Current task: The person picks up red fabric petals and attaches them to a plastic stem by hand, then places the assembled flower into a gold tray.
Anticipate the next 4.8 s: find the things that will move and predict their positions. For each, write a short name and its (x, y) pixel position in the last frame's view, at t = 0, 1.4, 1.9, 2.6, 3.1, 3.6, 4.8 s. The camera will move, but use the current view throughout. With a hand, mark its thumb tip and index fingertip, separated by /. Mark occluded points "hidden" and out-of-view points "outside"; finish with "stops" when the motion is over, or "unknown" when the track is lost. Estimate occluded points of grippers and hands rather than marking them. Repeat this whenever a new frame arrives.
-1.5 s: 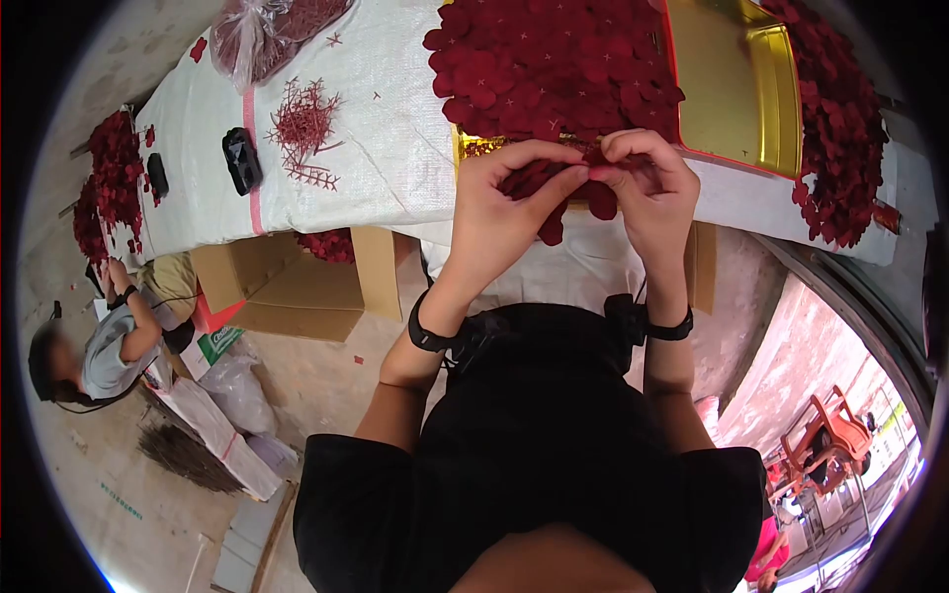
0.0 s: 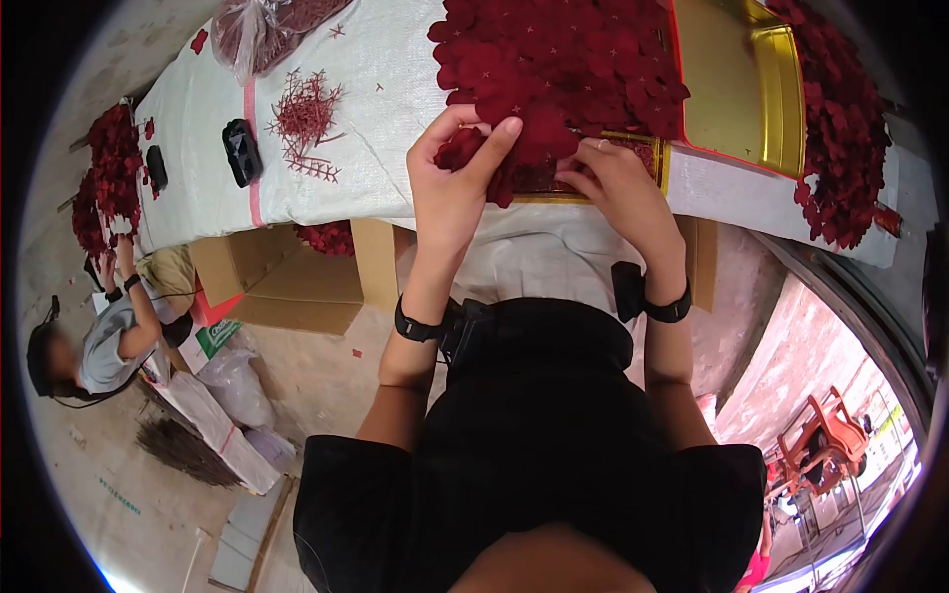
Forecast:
handful of red fabric petals: (466, 153) (504, 174) (508, 179) (485, 172) (486, 167) (480, 155) (507, 158)
red fabric flower cluster: (535, 139) (565, 129) (583, 137) (547, 128) (545, 121) (548, 118) (571, 118)
left hand: (515, 126)/(503, 127) (566, 152)/(541, 135) (567, 164)/(556, 141) (542, 159)/(527, 142) (540, 155)/(531, 140) (532, 136)/(524, 130) (572, 162)/(560, 137)
right hand: (568, 173)/(574, 163) (596, 161)/(598, 138) (595, 156)/(630, 120) (584, 158)/(614, 103) (568, 154)/(582, 93) (582, 143)/(594, 83) (600, 112)/(632, 99)

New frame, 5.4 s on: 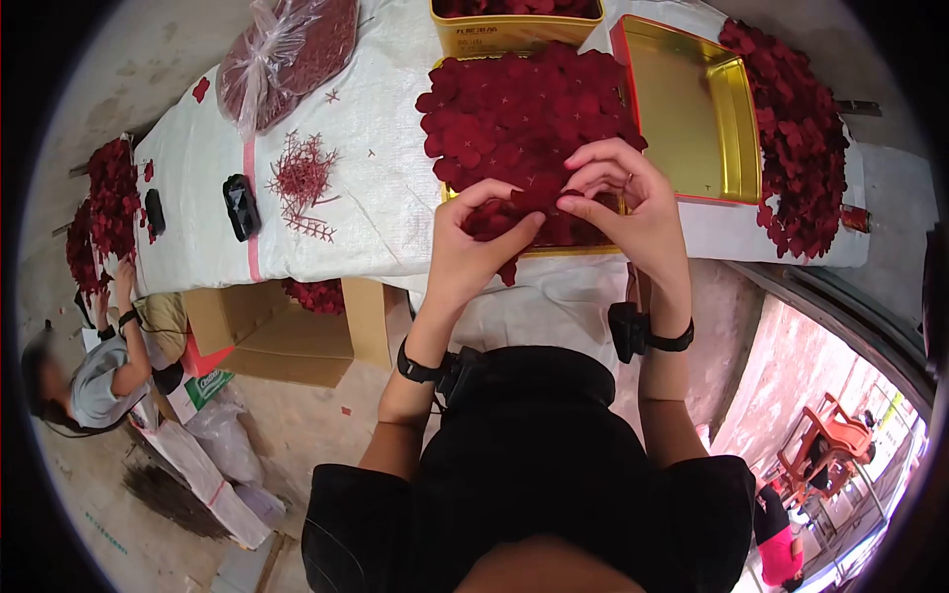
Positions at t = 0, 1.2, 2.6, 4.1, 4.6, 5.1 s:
handful of red fabric petals: (491, 219) (486, 201) (482, 208) (491, 205) (486, 199) (495, 204)
red fabric flower cluster: (546, 188) (597, 120) (591, 117) hidden hidden hidden
left hand: (536, 222)/(529, 202) (528, 186)/(526, 177) (527, 197)/(525, 187) (516, 170)/(531, 180) (532, 187)/(527, 180) (537, 189)/(537, 180)
right hand: (566, 203)/(571, 164) (602, 102)/(616, 95) (629, 102)/(621, 86) (575, 187)/(574, 165) (600, 186)/(604, 167) (589, 234)/(580, 217)

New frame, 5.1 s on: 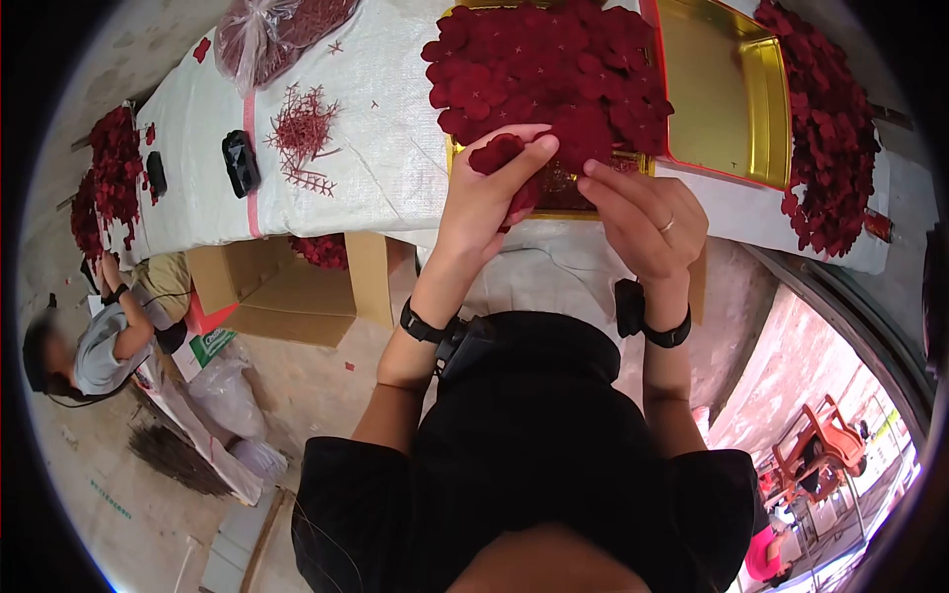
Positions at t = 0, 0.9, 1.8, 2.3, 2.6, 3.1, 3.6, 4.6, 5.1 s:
handful of red fabric petals: (501, 159) (507, 167) (507, 168) (451, 160) (452, 161) (445, 160) (441, 159) (483, 173) (496, 183)
red fabric flower cluster: (577, 139) (574, 155) (575, 150) (523, 155) (520, 156) (509, 142) (506, 143) (554, 158) (560, 178)
left hand: (549, 144)/(550, 136) (571, 175)/(559, 147) (565, 175)/(549, 171) (505, 145)/(493, 144) (502, 146)/(495, 143) (491, 140)/(484, 139) (487, 141)/(478, 138) (538, 166)/(531, 154) (553, 179)/(551, 162)
right hand: (604, 199)/(595, 178) (591, 172)/(610, 138) (605, 158)/(598, 132) (567, 200)/(568, 187) (567, 193)/(571, 185) (557, 203)/(556, 185) (551, 200)/(550, 189) (562, 178)/(577, 158) (561, 178)/(578, 161)

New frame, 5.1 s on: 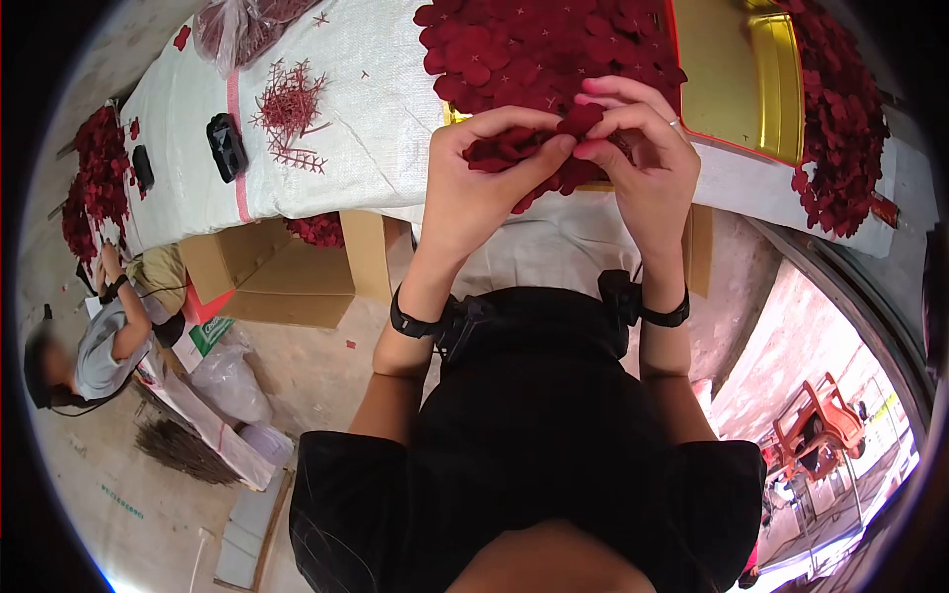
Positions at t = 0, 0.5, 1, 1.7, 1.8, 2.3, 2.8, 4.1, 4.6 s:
handful of red fabric petals: (501, 151) (505, 157) (477, 146) (444, 132) (447, 132) (456, 129) (468, 135) (485, 156) (492, 152)
red fabric flower cluster: (572, 145) (579, 154) (551, 139) (517, 123) (521, 123) (528, 118) (541, 124) (558, 133) (573, 125)
left hand: (564, 147)/(562, 128) (562, 153)/(562, 132) (534, 131)/(525, 119) (491, 107)/(481, 99) (495, 107)/(485, 100) (505, 107)/(498, 99) (519, 113)/(509, 99) (543, 138)/(535, 122) (551, 135)/(545, 122)
right hand: (572, 146)/(592, 127) (576, 144)/(630, 117) (587, 134)/(595, 120) (581, 156)/(585, 140) (578, 156)/(587, 139) (577, 156)/(593, 132) (571, 151)/(592, 130) (565, 153)/(600, 106) (569, 142)/(625, 139)

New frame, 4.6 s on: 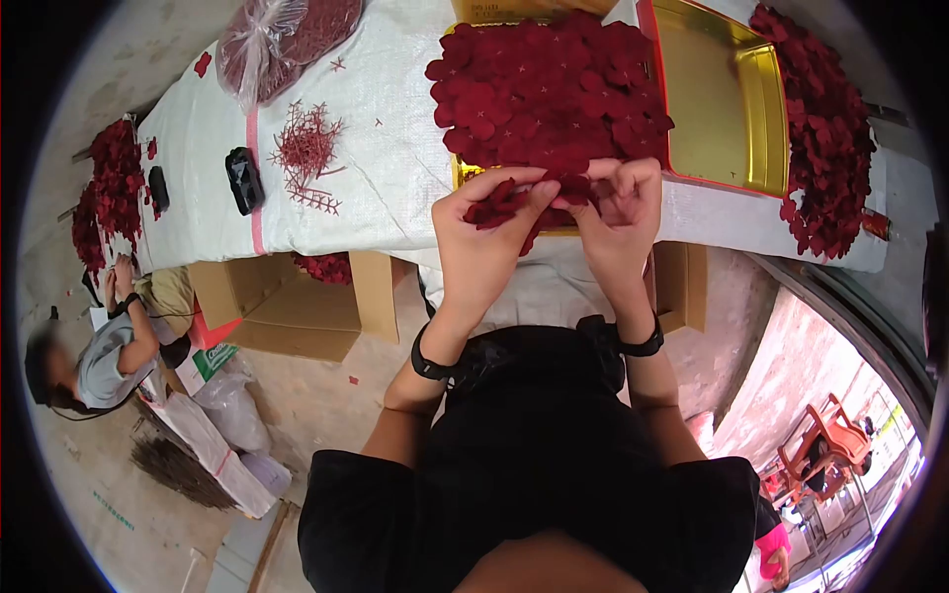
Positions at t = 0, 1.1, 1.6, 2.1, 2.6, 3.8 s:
handful of red fabric petals: (497, 206) (492, 206) (497, 216) (489, 204) (466, 193) (487, 192)
red fabric flower cluster: (568, 181) (565, 166) (569, 172) (563, 168) (531, 155) hidden
left hand: (548, 190)/(543, 178) (550, 188)/(536, 180) (553, 196)/(536, 185) (546, 181)/(533, 171) (521, 179)/(508, 174) (541, 194)/(518, 169)
right hand: (565, 196)/(614, 191) (567, 192)/(606, 161) (580, 194)/(633, 187) (583, 178)/(634, 193) (551, 190)/(562, 118) (516, 184)/(517, 157)

